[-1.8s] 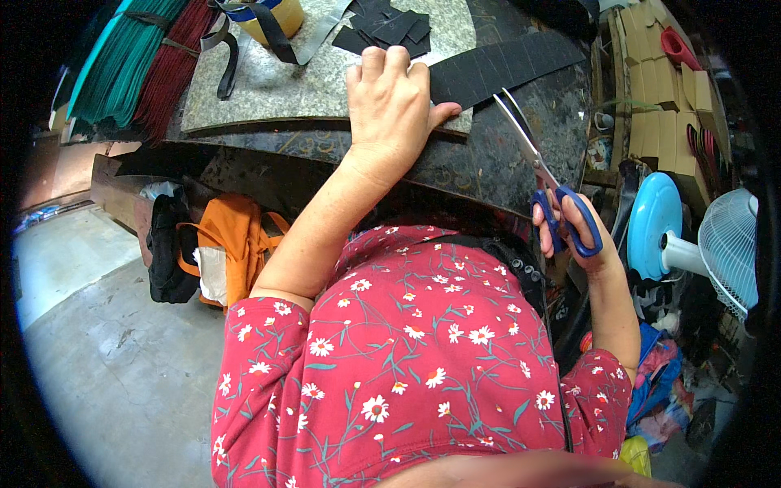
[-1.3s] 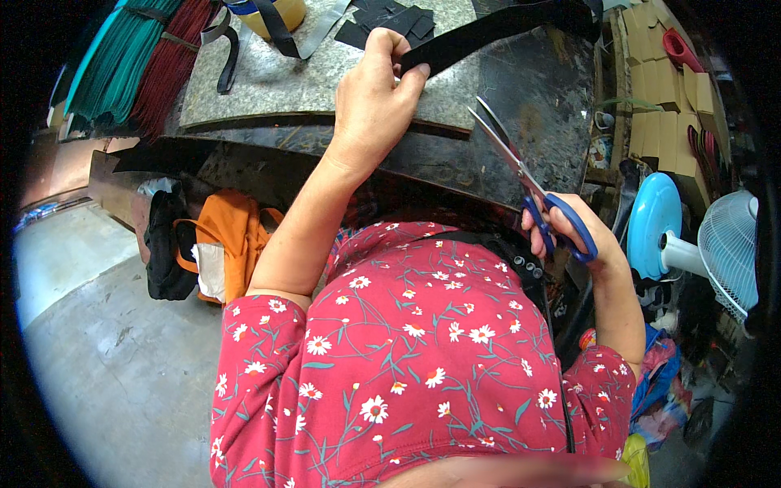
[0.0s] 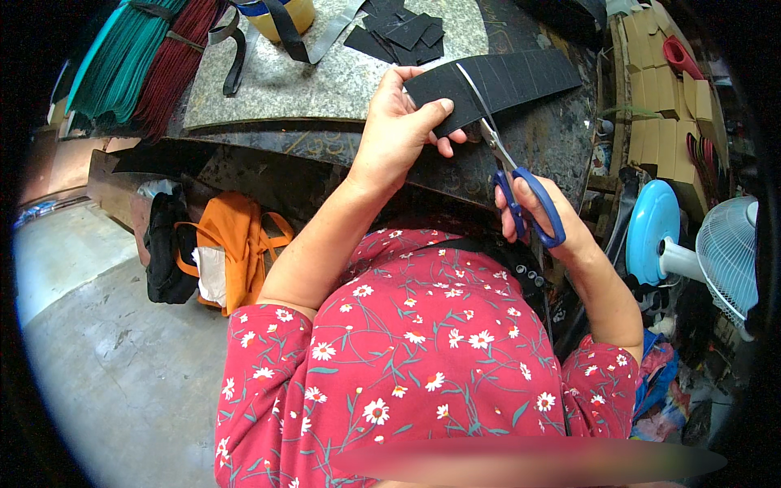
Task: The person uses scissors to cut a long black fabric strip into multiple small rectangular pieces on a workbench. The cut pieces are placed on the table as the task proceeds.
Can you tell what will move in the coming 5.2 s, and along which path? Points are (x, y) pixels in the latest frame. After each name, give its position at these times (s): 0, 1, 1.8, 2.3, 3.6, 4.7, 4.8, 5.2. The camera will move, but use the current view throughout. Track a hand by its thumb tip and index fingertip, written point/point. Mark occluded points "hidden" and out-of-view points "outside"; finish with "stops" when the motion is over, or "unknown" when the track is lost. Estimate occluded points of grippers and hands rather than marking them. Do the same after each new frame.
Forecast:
blue-handled scissors: (500, 151) (509, 143) (495, 156) (491, 157) (543, 197) (499, 155) stops
small black fabric piece: hidden (403, 72) (450, 88) (447, 85) hidden hidden hidden hidden
left hand: (454, 100)/(432, 74) (409, 84)/(389, 53) (453, 96)/(429, 72) (448, 92)/(421, 70) (464, 110)/(435, 75) (457, 105)/(438, 77) stops
right hand: (515, 175)/(498, 203) (529, 171)/(502, 198) (501, 192)/(490, 199) (509, 187)/(497, 208) (562, 222)/(544, 240) (518, 187)/(494, 204) (517, 185)/(494, 204) (515, 185)/(506, 214)

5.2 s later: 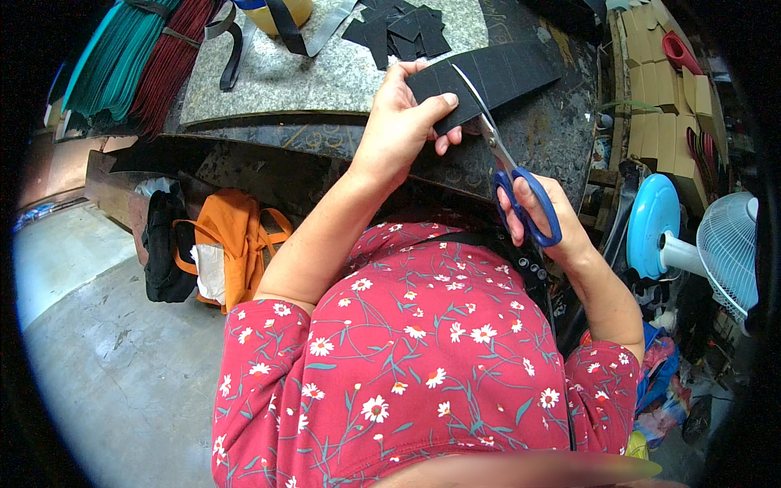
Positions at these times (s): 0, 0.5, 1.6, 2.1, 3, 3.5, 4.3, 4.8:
blue-handled scissors: (500, 151) (488, 127) (489, 145) (489, 139) (531, 100) (537, 173) (527, 170) (503, 144)
long black fabric strip: (484, 78) (493, 59) (493, 59) (493, 59) (493, 59) (497, 65) (460, 60) (481, 81)
small black fabric piece: hidden (439, 85) (447, 71) (443, 70) (412, 17) hidden hidden hidden
left hand: (457, 96)/(439, 70) (437, 88)/(422, 66) (445, 82)/(414, 63) (448, 78)/(418, 58) (434, 44)/(435, 19) (462, 95)/(438, 61) (437, 68)/(425, 47) (457, 91)/(445, 67)
right hand: (514, 176)/(505, 206) (505, 146)/(495, 180) (491, 184)/(495, 195) (502, 169)/(493, 192) (553, 113)/(528, 152) (553, 192)/(537, 223) (545, 201)/(521, 219) (524, 169)/(493, 194)

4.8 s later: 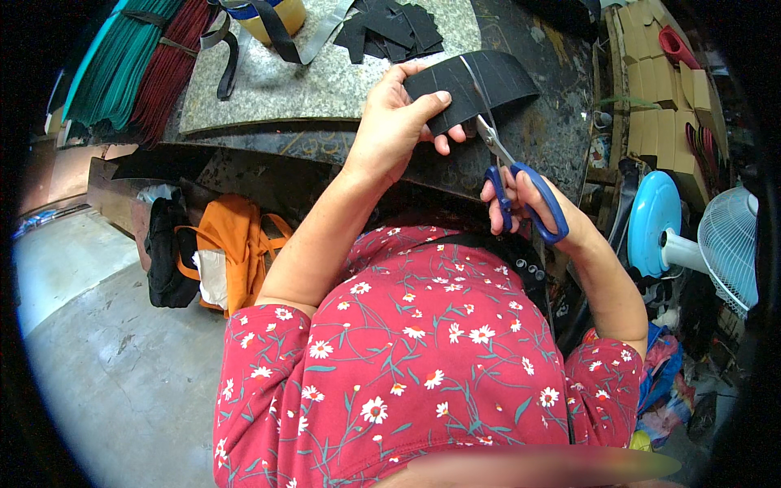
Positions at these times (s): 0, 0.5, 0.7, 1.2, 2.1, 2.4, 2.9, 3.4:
blue-handled scissors: (497, 145) (498, 149) (498, 140) (507, 145) (486, 143) (478, 129) (451, 70) (446, 67)
long black fabric strip: (471, 83) (476, 82) (479, 86) (485, 70) stops
small black fabric piece: hidden hidden hidden (415, 66) (442, 75) (437, 71) (407, 34) (378, 19)
left hand: (449, 94)/(438, 71) (453, 93)/(443, 74) (452, 90)/(443, 75) (418, 70)/(400, 50) (440, 78)/(416, 61) (433, 72)/(411, 60) (423, 40)/(384, 24) (395, 29)/(359, 7)
right hand: (517, 169)/(488, 195) (517, 171)/(503, 206) (516, 156)/(498, 194) (525, 169)/(498, 196) (501, 177)/(496, 199) (491, 158)/(485, 182) (465, 79)/(467, 123) (463, 75)/(470, 121)

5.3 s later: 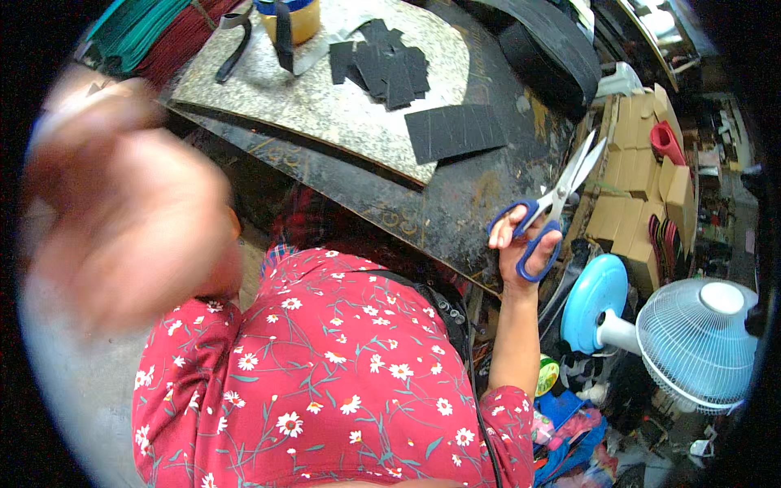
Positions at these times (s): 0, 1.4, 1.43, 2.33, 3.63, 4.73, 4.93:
blue-handled scissors: (553, 200) (431, 179) (431, 179) (433, 162) (426, 175) (430, 110) (427, 109)
long black fabric strip: (454, 132) (409, 110) (409, 110) (417, 114) (443, 111) stops
small black fabric piece: hidden hidden hidden hidden (400, 103) (410, 70) (409, 71)
left hand: (285, 122)/(267, 80) (394, 110)/(382, 90) (395, 111)/(383, 90) (405, 117)/(396, 98) (395, 110)/(380, 91) (407, 72)/(384, 54) (407, 73)/(383, 57)
right hand: (564, 241)/(514, 216) (430, 212)/(421, 226) (430, 211)/(421, 225) (437, 181)/(419, 208) (428, 208)/(424, 229) (444, 117)/(414, 162) (438, 115)/(408, 158)

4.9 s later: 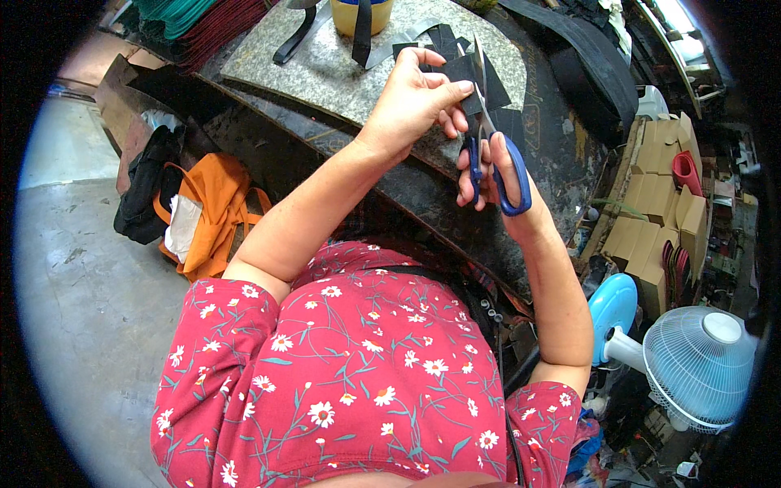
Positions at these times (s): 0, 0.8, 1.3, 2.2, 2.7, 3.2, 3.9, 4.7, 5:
blue-handled scissors: (484, 122) (479, 119) (501, 119) (517, 228) (516, 227) (495, 179) (498, 163) (493, 173) (489, 171)
long black fabric strip: (504, 126) (504, 126) (504, 126) (488, 141) (477, 117) (474, 118) (473, 111) (498, 117) (498, 117)
small black fabric piece: (471, 83) (459, 75) (450, 75) (449, 73) hidden hidden hidden hidden hidden
left hand: (471, 85)/(444, 64) (468, 80)/(441, 59) (451, 77)/(446, 50) (468, 158)/(469, 113) (464, 117)/(450, 88) (461, 119)/(448, 91) (465, 112)/(451, 93) (472, 114)/(457, 111) (468, 113)/(453, 113)
right hand: (497, 130)/(459, 166) (489, 123)/(461, 161) (512, 133)/(484, 167) (514, 249)/(508, 267) (519, 255)/(505, 266) (503, 202)/(476, 222) (509, 177)/(490, 210) (491, 203)/(480, 218) (485, 202)/(479, 216)

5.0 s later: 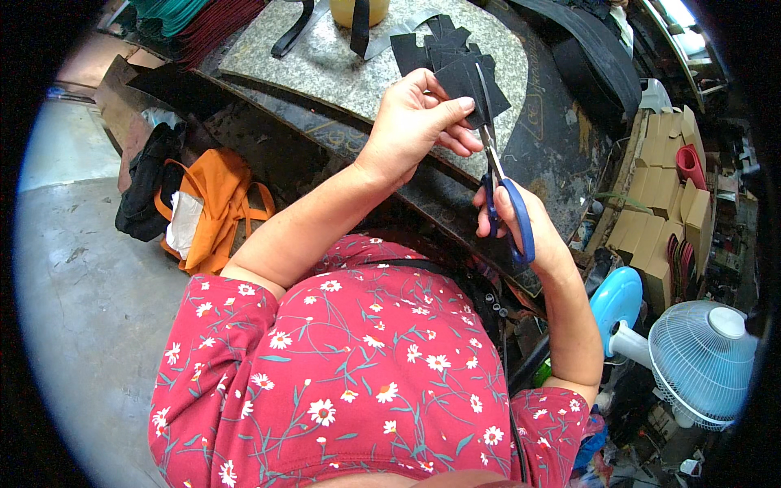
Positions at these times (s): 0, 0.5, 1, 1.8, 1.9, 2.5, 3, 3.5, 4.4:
blue-handled scissors: (492, 159) (491, 163) (496, 166) (489, 131) (485, 122) (522, 171) (527, 185) (542, 208) (511, 180)
long black fabric strip: (498, 100) (498, 100) (498, 100) (498, 100) (498, 100) (476, 86) (477, 89) (505, 58) (479, 94)
small black fabric piece: (465, 85) (463, 89) (470, 94) (454, 69) (450, 60) hidden hidden hidden hidden
left hand: (469, 98)/(454, 100) (469, 103)/(452, 103) (474, 107)/(458, 108) (463, 70)/(461, 83) (462, 66)/(456, 74) (461, 108)/(473, 77) (470, 92)/(474, 67) (492, 55)/(490, 37) (472, 99)/(462, 81)
right hand: (488, 190)/(482, 205) (487, 196)/(477, 206) (500, 195)/(477, 209) (501, 142)/(483, 179) (493, 134)/(482, 173) (523, 185)/(520, 215) (526, 205)/(519, 227) (539, 235)/(525, 244) (511, 209)/(497, 222)

